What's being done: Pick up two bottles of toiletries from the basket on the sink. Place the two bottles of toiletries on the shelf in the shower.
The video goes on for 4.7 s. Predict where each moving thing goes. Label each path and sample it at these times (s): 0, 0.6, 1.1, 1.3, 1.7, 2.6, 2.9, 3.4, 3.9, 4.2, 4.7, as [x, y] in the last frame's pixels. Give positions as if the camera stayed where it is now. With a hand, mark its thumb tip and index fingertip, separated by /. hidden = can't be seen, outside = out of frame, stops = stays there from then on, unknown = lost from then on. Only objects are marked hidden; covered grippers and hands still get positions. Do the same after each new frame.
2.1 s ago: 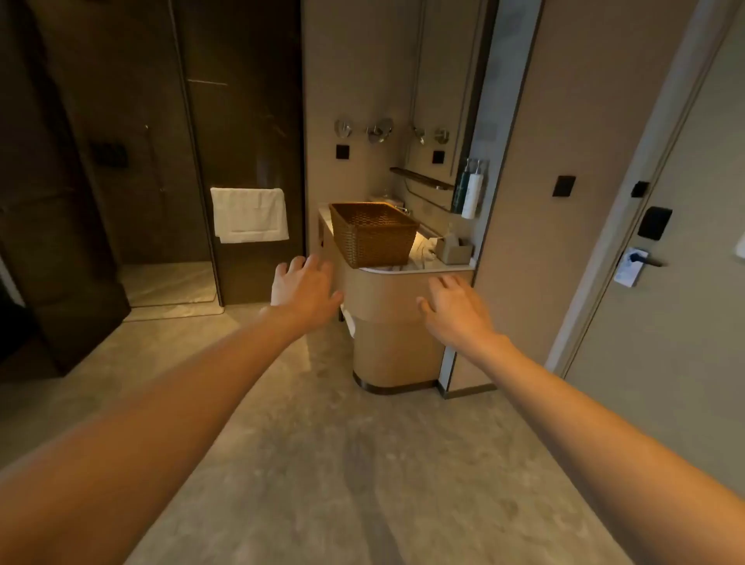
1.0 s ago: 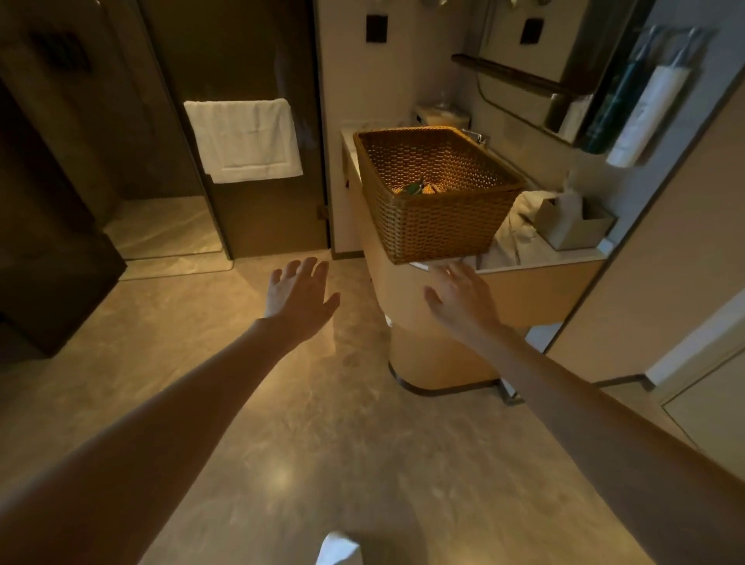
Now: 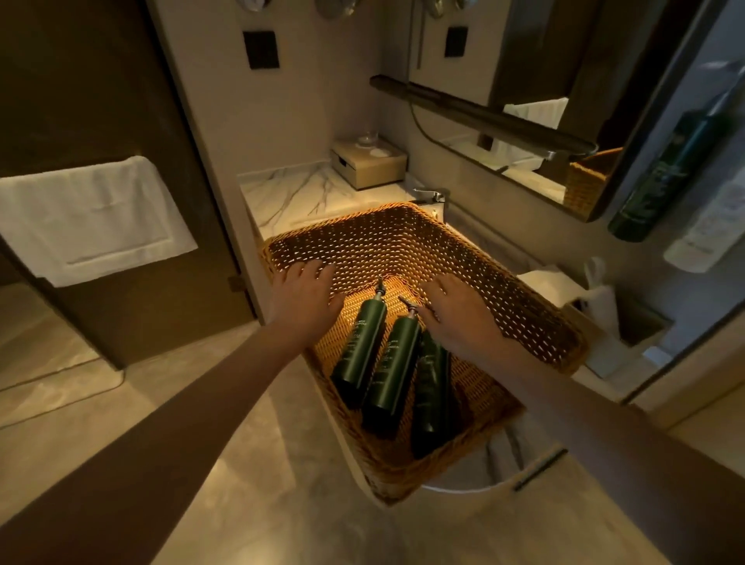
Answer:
dark green body cleanser pump bottle: [431, 388] [436, 396] [446, 336] [457, 303] [482, 317] [200, 203] outside outside outside outside outside
dark green body cleanser pump bottle: [392, 370] [392, 370] [392, 370] [392, 370] [397, 372] [74, 249] outside outside outside outside outside
left hand: [344, 290]/[332, 260] [384, 289]/[380, 263] [389, 296]/[384, 272] [408, 316]/[409, 291] [427, 356]/[410, 334] [113, 224]/[7, 148] outside outside outside outside outside
right hand: [418, 305]/[423, 280] [417, 351]/[449, 334] [420, 309]/[439, 288] [435, 284]/[455, 260] [467, 293]/[495, 268] [169, 181]/[189, 122] outside outside outside outside outside

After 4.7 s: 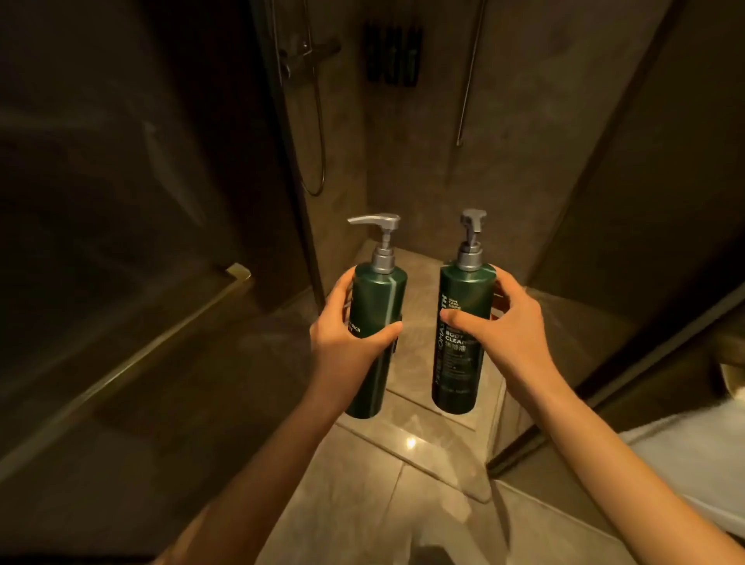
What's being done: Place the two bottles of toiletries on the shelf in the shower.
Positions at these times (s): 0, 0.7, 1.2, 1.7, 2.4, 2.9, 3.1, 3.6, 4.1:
dark green body cleanser pump bottle: [462, 331] [428, 151] [359, 50] [265, 24] [173, 12] [158, 19] [154, 15] [153, 22] [153, 22]
dark green body cleanser pump bottle: [372, 333] [376, 159] [318, 64] [218, 35] [122, 46] [120, 39] [104, 40] [99, 50] [99, 50]
left hand: [400, 330]/[361, 269] [399, 117]/[370, 90] [347, 7]/outside outside outside outside outside [238, 9]/outside [328, 139]/[313, 142]
right hand: [443, 314]/[467, 269] [419, 107]/[428, 85] [354, 3]/outside outside outside outside outside outside [319, 115]/[306, 117]

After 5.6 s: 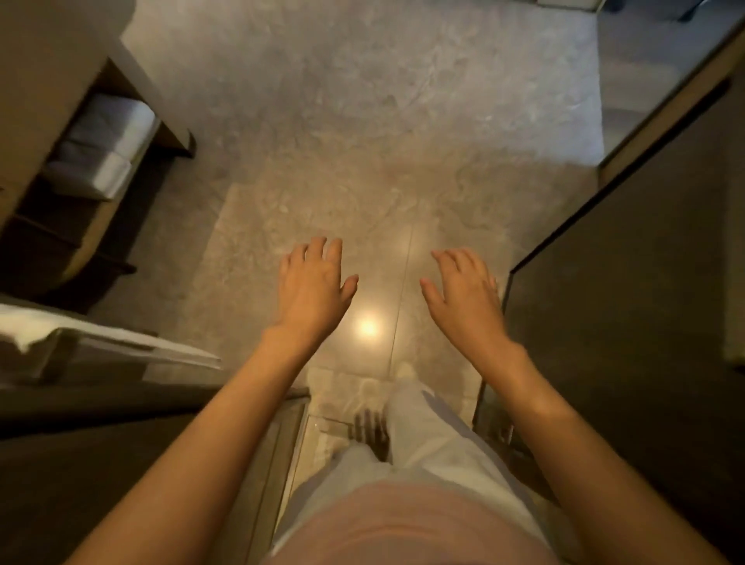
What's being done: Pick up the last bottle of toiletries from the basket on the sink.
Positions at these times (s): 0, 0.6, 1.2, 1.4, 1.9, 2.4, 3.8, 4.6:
left hand: [353, 272]/[334, 240] [292, 69]/[269, 50] outside outside outside outside outside outside
right hand: [427, 278]/[437, 251] [342, 49]/[345, 38] outside outside outside outside outside outside

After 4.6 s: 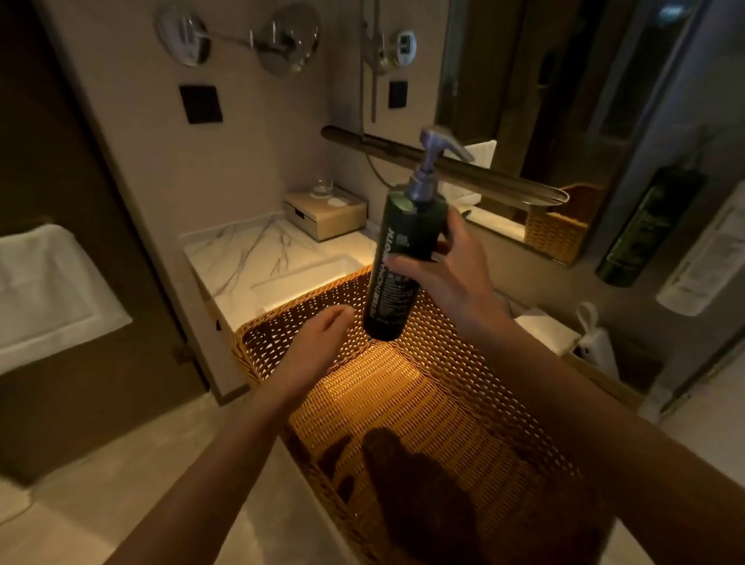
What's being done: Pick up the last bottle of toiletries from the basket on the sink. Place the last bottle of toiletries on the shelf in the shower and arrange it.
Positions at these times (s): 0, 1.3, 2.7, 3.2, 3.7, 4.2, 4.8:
dark green shampoo pump bottle: [402, 256] outside outside outside outside outside outside
left hand: [351, 306]/[360, 307] outside outside outside outside outside outside
right hand: [386, 257]/[414, 206] outside outside outside outside outside outside

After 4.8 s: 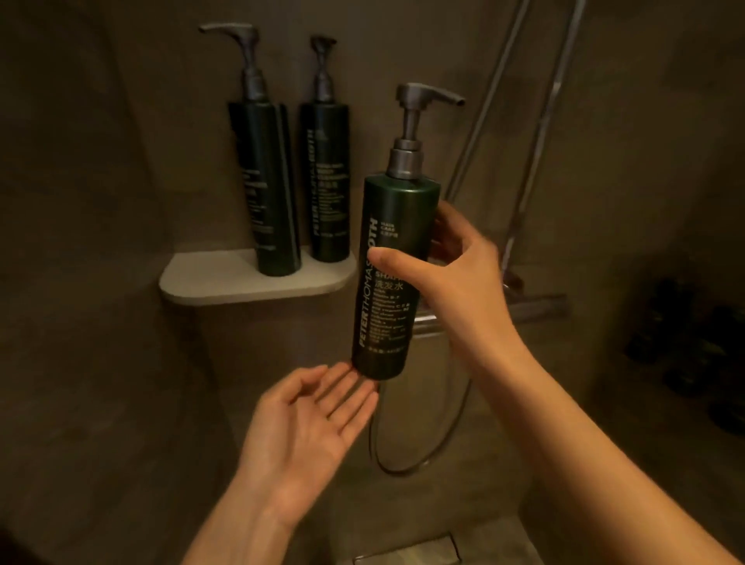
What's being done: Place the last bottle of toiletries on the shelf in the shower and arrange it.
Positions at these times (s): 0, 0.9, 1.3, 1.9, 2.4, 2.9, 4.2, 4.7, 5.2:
dark green body cleanser pump bottle: [268, 182] [268, 182] [268, 182] [268, 182] [268, 182] [254, 188] stops
dark green shampoo pump bottle: [391, 270] [189, 193] [179, 195] [177, 193] [175, 184] [175, 188] [193, 187] stops
left hand: [331, 372]/[355, 362] [182, 302]/[196, 292] [181, 298]/[181, 287] [218, 292]/[181, 241] [215, 275]/[164, 224] [219, 248]/[147, 199] [227, 234]/[171, 195] [224, 227]/[171, 183] [220, 225]/[171, 174]
right hand: [373, 254]/[411, 193] [145, 163]/[172, 100] [140, 166]/[175, 111] [163, 220]/[197, 165] [260, 260]/[273, 211] [233, 235]/[281, 181] [239, 236]/[274, 189] [235, 229]/[271, 179] [234, 223]/[271, 176]

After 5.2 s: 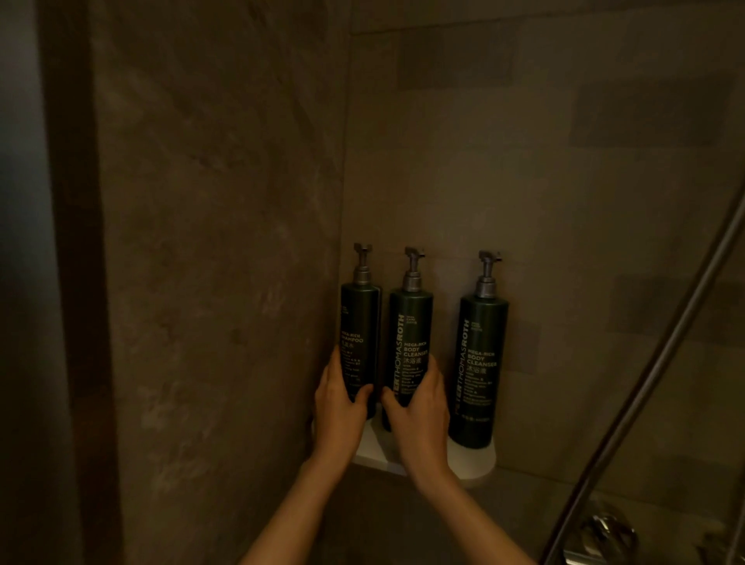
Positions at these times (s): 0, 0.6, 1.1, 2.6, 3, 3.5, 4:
left hand: [372, 384]/[348, 337] [379, 382]/[346, 336] [369, 378]/[341, 336] [422, 379]/[386, 333] stops
right hand: [383, 387]/[424, 349] [388, 382]/[429, 347] [387, 381]/[429, 346] [447, 387]/[481, 353] [443, 388]/[474, 353] [447, 390]/[477, 355] [452, 385]/[483, 357]

